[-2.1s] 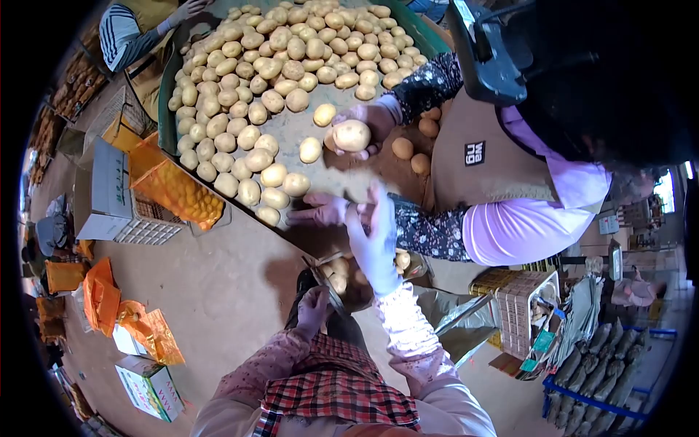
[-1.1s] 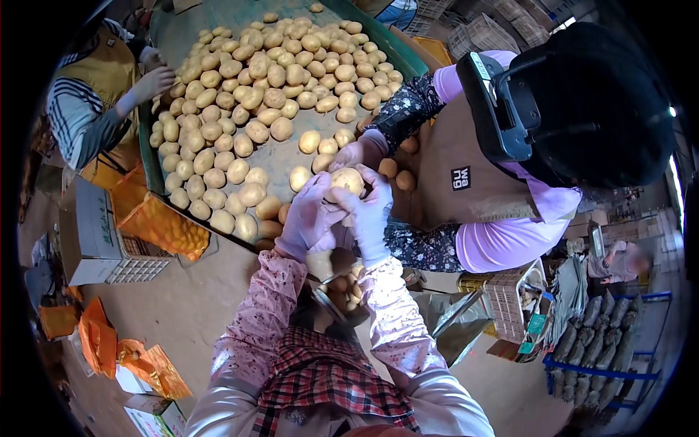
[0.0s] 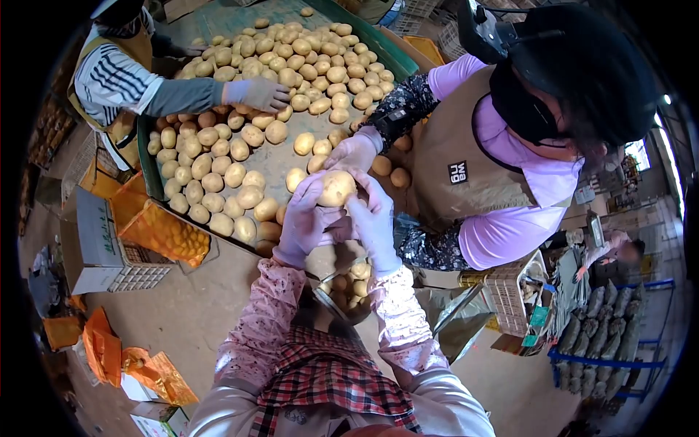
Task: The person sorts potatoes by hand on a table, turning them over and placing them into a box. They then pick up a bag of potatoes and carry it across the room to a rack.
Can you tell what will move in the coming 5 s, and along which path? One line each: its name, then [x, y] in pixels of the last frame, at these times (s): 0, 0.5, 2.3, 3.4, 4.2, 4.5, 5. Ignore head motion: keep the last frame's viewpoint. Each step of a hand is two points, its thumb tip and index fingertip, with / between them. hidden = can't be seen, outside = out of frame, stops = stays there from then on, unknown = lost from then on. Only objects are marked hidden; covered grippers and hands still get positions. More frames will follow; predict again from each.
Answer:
large pale potato: [335, 188] [353, 246] [378, 329] hidden hidden hidden hidden
gray-green sack of potatoes: [349, 286] [349, 286] [349, 286] [362, 286] [362, 283] [362, 319] [367, 367]
metal sack stand: [331, 303] [331, 303] [331, 303] [350, 307] [362, 283] [363, 325] [386, 369]
left hand: [333, 211]/[328, 177] [346, 230]/[365, 233] [375, 316]/[381, 331] [331, 281]/[322, 274] [334, 313]/[333, 310] [334, 352]/[331, 348] [350, 402]/[345, 400]
right hand: [343, 198]/[351, 173] [363, 225]/[364, 218] [383, 319]/[382, 309] [358, 337]/[360, 322] [400, 264]/[405, 263] [402, 307]/[408, 305] [412, 374]/[416, 372]

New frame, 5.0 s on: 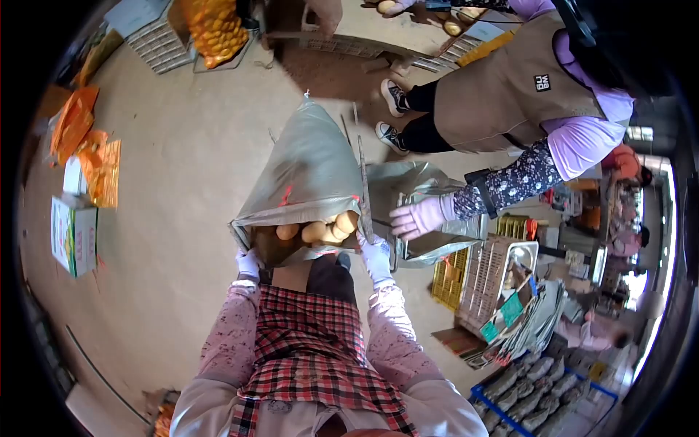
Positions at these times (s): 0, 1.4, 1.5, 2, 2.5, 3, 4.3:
gray-green sack of potatoes: [306, 202] [364, 339] [366, 338] [379, 306] [387, 316] [382, 310] [380, 303]
metal sack stand: [328, 213] [382, 338] [384, 337] [383, 312] [389, 316] stops
left hand: [255, 246]/[252, 240] [347, 391]/[345, 390] [348, 389]/[347, 388] [352, 345]/[350, 341] [369, 334]/[361, 314] [369, 322]/[353, 321] [234, 221]/[233, 220]
right hand: [357, 232]/[362, 240] [416, 363]/[417, 362] [420, 363]/[420, 362] [433, 318]/[438, 313] [361, 384]/[365, 371] [372, 369]/[374, 363] [403, 283]/[413, 282]

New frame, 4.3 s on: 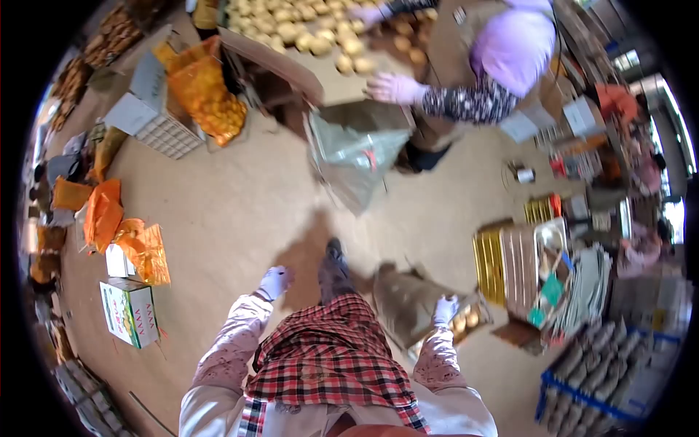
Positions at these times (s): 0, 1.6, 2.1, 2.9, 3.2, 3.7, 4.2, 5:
gray-green sack of potatoes: [424, 309] [424, 309] [424, 309] [424, 309] [424, 309] [424, 309] [420, 323] [414, 319]
yellow potato: hidden hidden hidden [365, 72] [459, 276] hidden hidden hidden
yellow potato: hidden hidden hidden [335, 75] [437, 272] hidden hidden hidden
yellow potato: hidden hidden [311, 53] [380, 94] [455, 310] hidden hidden hidden
yellow potato: hidden hidden [329, 52] [404, 112] [461, 331] hidden hidden hidden
yellow potato: hidden [309, 47] [325, 61] [381, 123] [440, 333] [437, 351] hidden hidden
left hand: [291, 277]/[289, 277] [295, 38]/[296, 36] [297, 53]/[306, 51] [359, 62]/[368, 83] [463, 263]/[459, 281] [437, 318]/[431, 318] [432, 337]/[420, 325] [422, 326]/[410, 326]
right hand: [442, 293]/[450, 290] [336, 62]/[348, 59] [327, 46]/[330, 54] [423, 123]/[402, 99] [466, 350]/[463, 319] [446, 371]/[442, 367] [427, 386]/[442, 378] [492, 327]/[490, 339]

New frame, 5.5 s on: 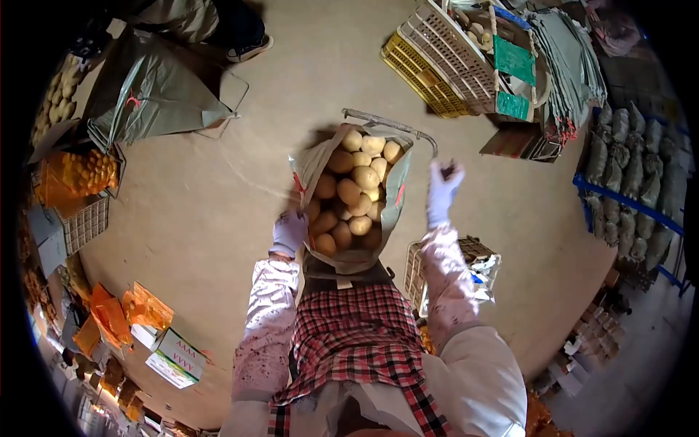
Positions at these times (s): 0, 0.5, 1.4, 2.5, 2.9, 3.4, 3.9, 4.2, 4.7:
gray-green sack of potatoes: [349, 194] [346, 190] [475, 241] [535, 229] [527, 210] [529, 212] [526, 232] [533, 239] [539, 243]
white paper sheet: hidden hidden hidden hidden hidden [488, 292] [566, 263] [557, 250] [566, 257]
left hand: [304, 213]/[301, 218] [292, 187]/[294, 169] [470, 234]/[469, 244] [569, 224]/[568, 222] [577, 226]/[579, 226] [571, 233]/[571, 233] [575, 231]/[571, 232] [577, 236]/[574, 233] [581, 244]/[576, 243]
right hand: [431, 163]/[449, 162] [421, 201]/[423, 198] [537, 282]/[534, 292] [554, 269]/[553, 267] [506, 287]/[501, 286] [487, 293]/[487, 291] [561, 270]/[561, 269] [561, 244]/[557, 246] [568, 249]/[566, 261]

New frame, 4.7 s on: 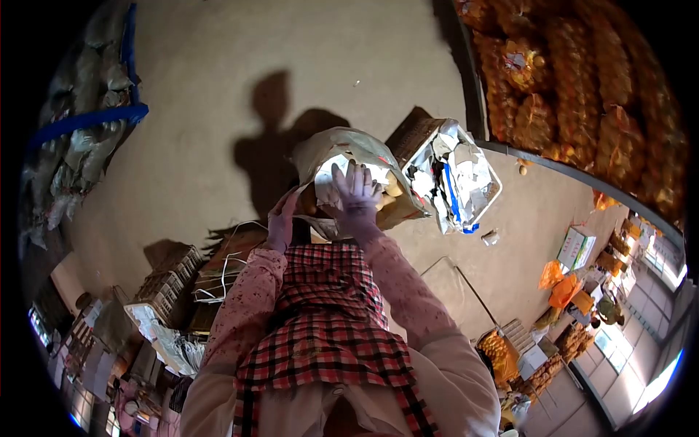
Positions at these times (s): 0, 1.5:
gray-green sack of potatoes: [349, 180] [336, 154]
left hand: [293, 197]/[297, 189] [315, 186]/[321, 189]
right hand: [339, 207]/[346, 173] [388, 205]/[381, 209]

